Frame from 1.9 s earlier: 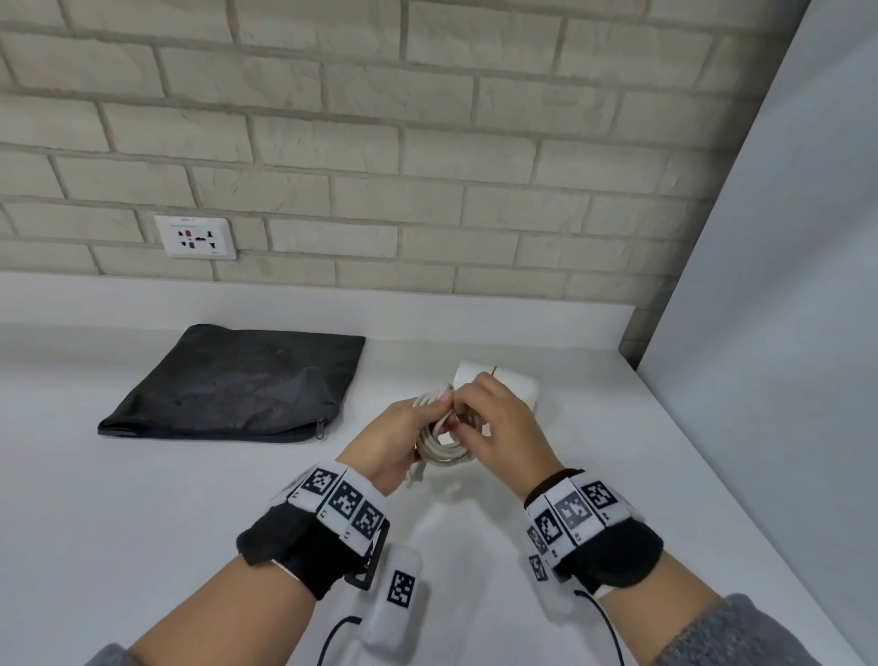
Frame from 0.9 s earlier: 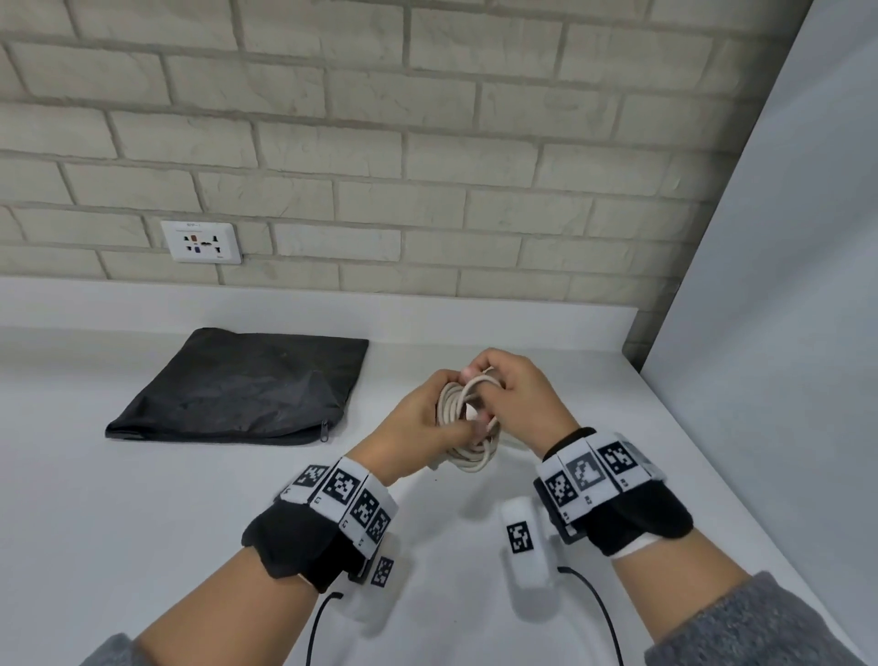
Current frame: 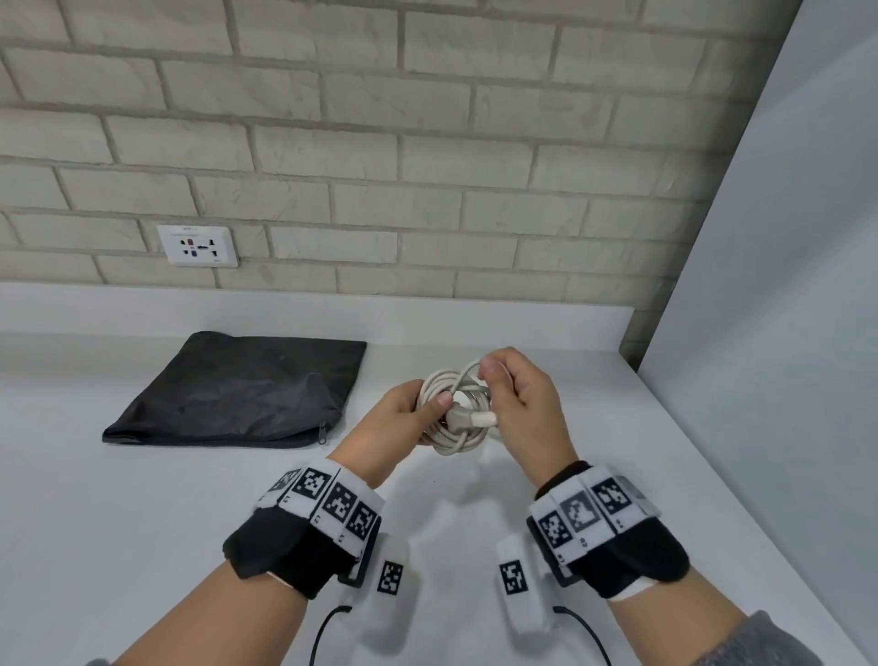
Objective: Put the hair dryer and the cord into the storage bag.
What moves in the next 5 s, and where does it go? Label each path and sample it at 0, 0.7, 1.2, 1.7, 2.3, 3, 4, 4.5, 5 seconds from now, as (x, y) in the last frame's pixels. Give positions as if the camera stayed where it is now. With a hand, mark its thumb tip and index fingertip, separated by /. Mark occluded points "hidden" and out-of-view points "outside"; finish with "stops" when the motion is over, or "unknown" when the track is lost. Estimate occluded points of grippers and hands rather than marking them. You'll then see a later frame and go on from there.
coiled white power cord: (454, 409) (450, 406) (439, 409) (419, 407) (436, 401) (443, 411) (417, 441) (415, 446) (409, 481)
left hand: (450, 390)/(453, 395) (449, 381)/(445, 387) (438, 376)/(441, 388) (416, 378)/(427, 397) (434, 371)/(452, 390) (435, 378)/(461, 385) (413, 403)/(397, 429) (404, 410)/(391, 438) (399, 452)/(398, 466)
right hand: (485, 356)/(476, 378) (472, 336)/(476, 362) (479, 364)/(487, 379) (502, 354)/(482, 382) (482, 360)/(473, 360) (457, 398)/(439, 390) (451, 465)/(450, 462) (434, 459)/(432, 407) (437, 489)/(416, 444)

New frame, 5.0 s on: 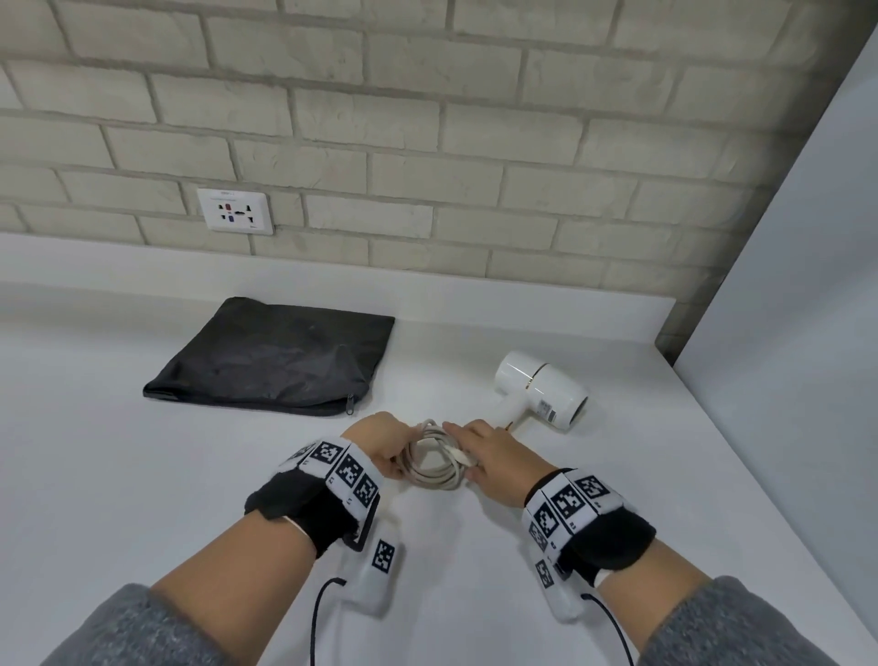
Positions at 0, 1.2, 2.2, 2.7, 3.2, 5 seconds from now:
white hair dryer: (539, 391) (539, 391) (539, 391) (415, 464) (423, 385) hidden
coiled white power cord: (435, 457) (431, 456) (422, 449) (436, 278) (412, 206) hidden
black zippered storage bag: (279, 357) (387, 395) (352, 381) (365, 380) (377, 394) (466, 397)
left hand: (426, 428)/(424, 442) (312, 391)/(345, 379) (327, 414)/(324, 345) (352, 421)/(389, 348) (349, 413)/(394, 316) (355, 418)/(357, 412)
right hand: (462, 467)/(443, 422) (499, 347)/(494, 339) (475, 475)/(445, 461) (436, 353)/(426, 331) (418, 285)/(406, 258) (409, 419)/(411, 407)

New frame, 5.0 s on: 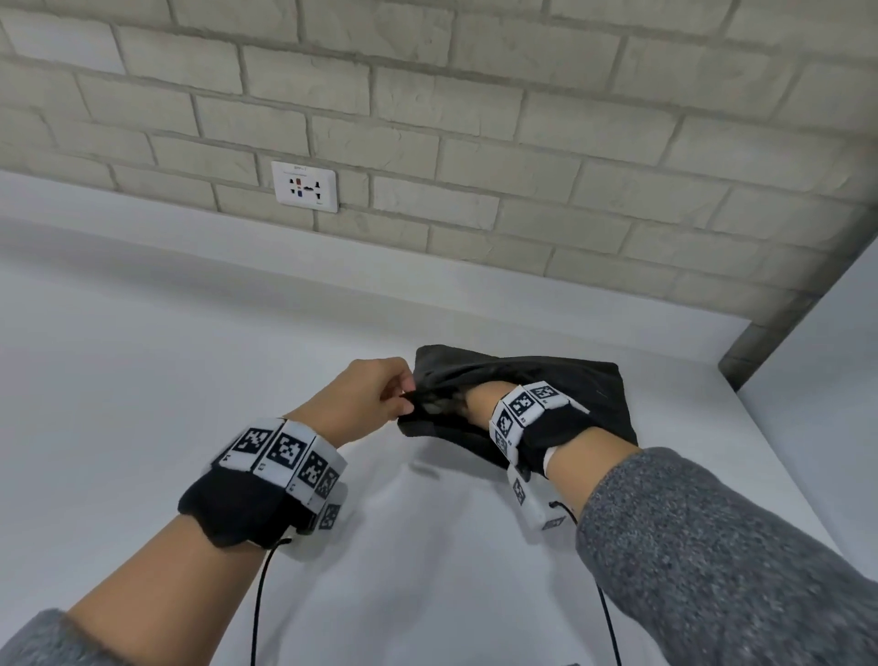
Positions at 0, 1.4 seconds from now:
black zippered storage bag: (521, 398) (516, 432)
left hand: (407, 404)/(411, 398) (667, 507)/(609, 500)
right hand: (457, 412)/(459, 400) (634, 477)/(625, 481)

